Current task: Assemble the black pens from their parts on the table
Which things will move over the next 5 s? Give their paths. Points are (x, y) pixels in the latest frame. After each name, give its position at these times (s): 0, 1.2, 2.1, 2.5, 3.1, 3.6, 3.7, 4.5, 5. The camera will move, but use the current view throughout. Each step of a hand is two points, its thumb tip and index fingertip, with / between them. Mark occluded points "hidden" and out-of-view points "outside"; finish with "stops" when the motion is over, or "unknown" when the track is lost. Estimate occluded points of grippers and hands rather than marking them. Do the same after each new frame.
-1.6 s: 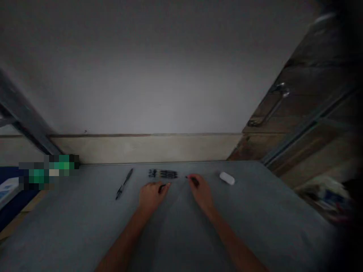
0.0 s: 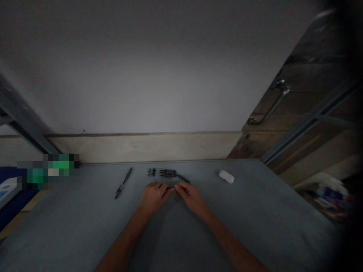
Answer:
black pen grip section: (165, 189) (159, 186) stops
thin black ink refill: (171, 188) (173, 183) (176, 184) stops
left hand: (168, 188)/(166, 192) (161, 180)/(162, 187) (165, 183)/(165, 187) (166, 185)/(166, 187) (168, 185)/(167, 186) (167, 182)/(166, 184) stops
right hand: (173, 184)/(178, 196) (178, 180)/(179, 189) (178, 178)/(174, 182) (179, 178)/(173, 183) (181, 176)/(175, 182) stops

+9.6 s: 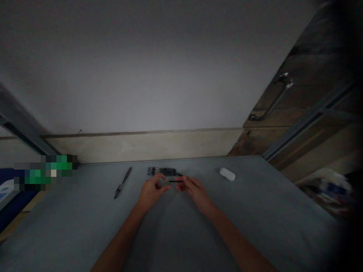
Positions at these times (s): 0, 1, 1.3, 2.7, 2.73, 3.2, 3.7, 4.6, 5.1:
black pen barrel with clicker: (180, 175) (180, 175) (180, 175) (180, 175) (180, 175) (180, 175) (180, 175) (185, 176) (185, 180)
black pen grip section: (158, 185) (157, 184) (158, 185) (160, 187) (160, 187) (168, 190) (166, 190) (163, 184) (163, 185)
left hand: (169, 185)/(165, 182) (168, 179)/(164, 183) (167, 180)/(162, 190) (163, 181)/(166, 184) (163, 181)/(166, 185) (173, 190)/(172, 191) (170, 187)/(166, 195) (166, 182)/(163, 191) (165, 183)/(163, 190)
right hand: (182, 174)/(176, 180) (182, 174)/(175, 179) (182, 174)/(176, 180) (179, 177)/(174, 180) (178, 177)/(174, 180) (173, 183)/(165, 184) (176, 182)/(167, 177) (181, 181)/(175, 181) (180, 178)/(178, 178)

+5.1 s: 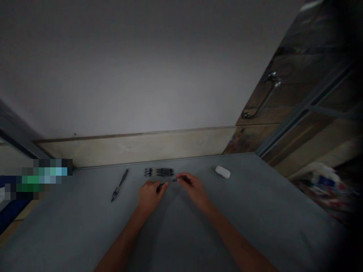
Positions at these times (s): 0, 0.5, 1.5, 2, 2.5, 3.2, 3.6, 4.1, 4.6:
black pen barrel with clicker: (180, 179) (179, 178) (175, 184) stops
left hand: (163, 183)/(161, 190) (163, 183)/(160, 191) (167, 188)/(170, 184) (167, 187)/(169, 186) (168, 189)/(171, 188) (168, 187)/(169, 189) (169, 189)/(169, 189) stops
right hand: (177, 178)/(175, 178) (177, 174)/(175, 177) (170, 185)/(171, 185) (170, 185)/(176, 195) (172, 183)/(178, 193) (171, 186)/(173, 192) (170, 182)/(178, 196) (171, 185)/(173, 192) (172, 186)/(172, 191)

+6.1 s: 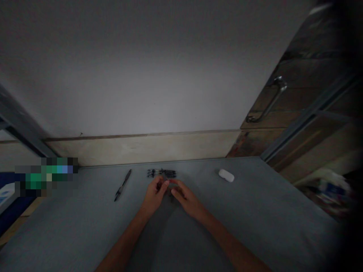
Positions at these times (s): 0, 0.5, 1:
black pen barrel with clicker: (170, 187) (188, 177) (193, 182)
black pen grip section: (164, 175) (175, 184) (185, 197)
left hand: (169, 178)/(167, 186) (175, 183)/(170, 195) (176, 186)/(173, 203)
right hand: (169, 189)/(166, 183) (188, 173)/(183, 177) (194, 168)/(193, 181)

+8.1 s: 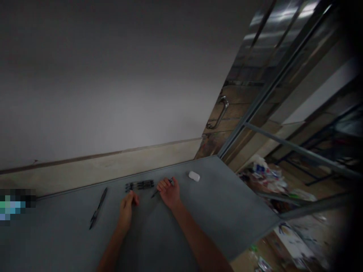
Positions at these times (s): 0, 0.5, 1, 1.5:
left hand: (133, 187)/(137, 204) (139, 189)/(137, 206) (142, 190)/(139, 205) (145, 195)/(148, 207)

